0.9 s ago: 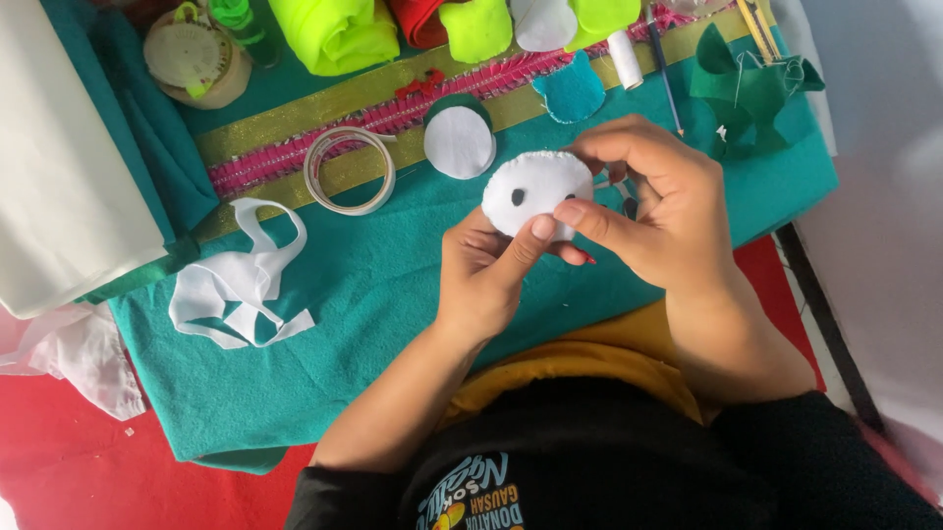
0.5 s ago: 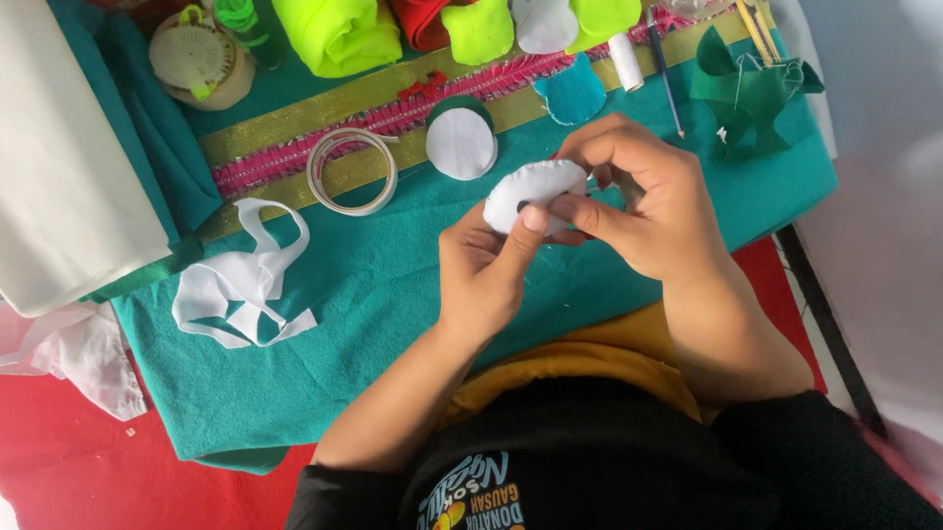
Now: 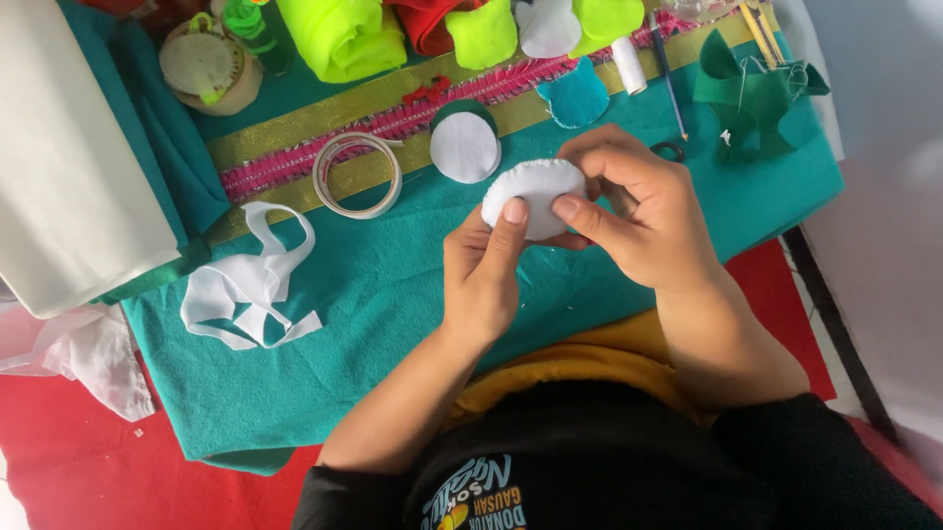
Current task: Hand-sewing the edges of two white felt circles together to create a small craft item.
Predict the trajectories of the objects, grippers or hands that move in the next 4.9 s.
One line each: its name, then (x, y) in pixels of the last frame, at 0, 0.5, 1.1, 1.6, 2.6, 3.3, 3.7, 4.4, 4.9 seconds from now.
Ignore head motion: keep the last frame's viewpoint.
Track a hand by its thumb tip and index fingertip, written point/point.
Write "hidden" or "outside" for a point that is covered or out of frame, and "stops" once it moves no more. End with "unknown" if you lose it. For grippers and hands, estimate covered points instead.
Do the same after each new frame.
white felt plush face with black eyes: (533, 197) (515, 154) (501, 153) (506, 163) stops
left hand: (516, 209)/(554, 191) (492, 175)/(522, 179) (500, 167)/(484, 139) (500, 158)/(492, 162) (506, 163)/(492, 160) (502, 171)/(491, 159) (498, 165)/(491, 164) (494, 172)/(489, 155) (501, 170)/(490, 152)
right hand: (554, 201)/(560, 189) (565, 147)/(551, 167) (515, 166)/(514, 144) (521, 156)/(517, 166) (521, 157)/(515, 159) (521, 159)/(517, 157) (518, 159)/(515, 160) (532, 144)/(526, 141) (500, 175)/(517, 179)

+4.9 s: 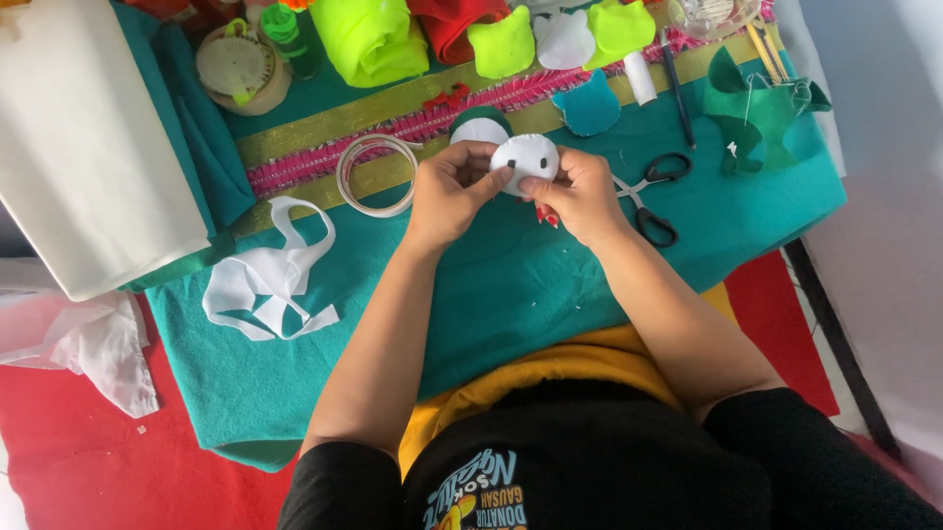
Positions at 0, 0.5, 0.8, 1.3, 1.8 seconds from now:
white felt plush face with black eyes: (525, 163) (516, 158) (516, 160) (516, 173) (520, 187)
left hand: (517, 170)/(507, 153) (515, 170)/(501, 160) (524, 175)/(503, 153) (514, 193)/(493, 163) (503, 193)/(497, 173)
right hand: (515, 175)/(532, 180) (507, 184)/(524, 176) (511, 183)/(523, 169) (518, 216)/(543, 158) (639, 177)/(649, 152)

